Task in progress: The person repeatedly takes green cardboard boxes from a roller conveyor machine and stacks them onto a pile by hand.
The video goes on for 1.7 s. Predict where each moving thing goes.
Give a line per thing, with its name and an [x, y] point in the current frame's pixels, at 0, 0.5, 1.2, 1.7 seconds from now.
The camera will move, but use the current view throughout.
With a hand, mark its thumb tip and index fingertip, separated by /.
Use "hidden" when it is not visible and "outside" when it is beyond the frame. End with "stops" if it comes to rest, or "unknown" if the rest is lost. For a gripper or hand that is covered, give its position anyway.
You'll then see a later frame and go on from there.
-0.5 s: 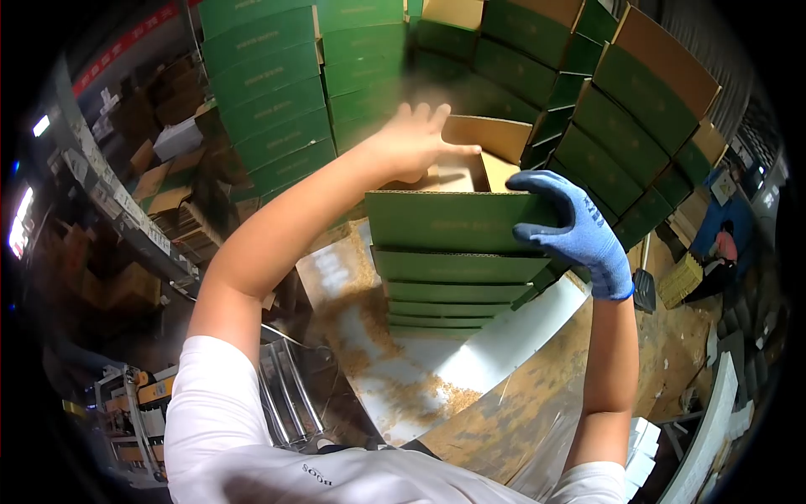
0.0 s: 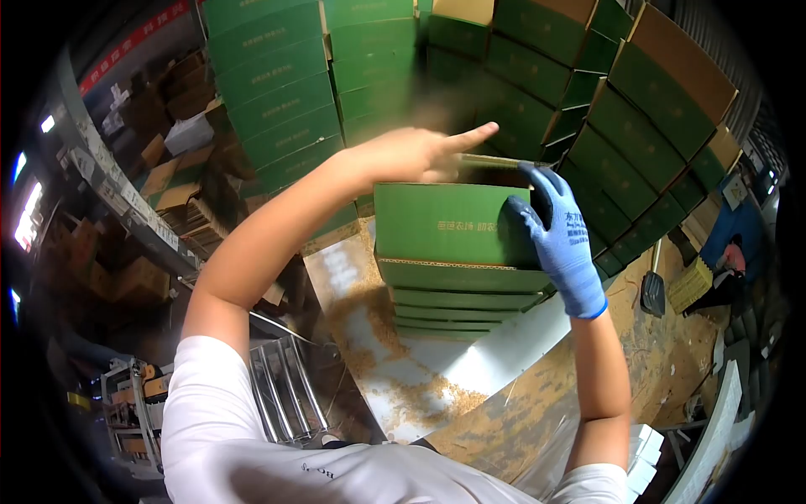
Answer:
green cardboard box with open flaps: [463, 214] [465, 211] [226, 363] [232, 418]
left hand: [446, 177]/[481, 147] [408, 171]/[404, 158] [196, 369]/[190, 345] [214, 415]/[195, 396]
right hand: [517, 204]/[537, 171] [521, 186]/[524, 191] [250, 350]/[255, 307] [253, 411]/[259, 395]

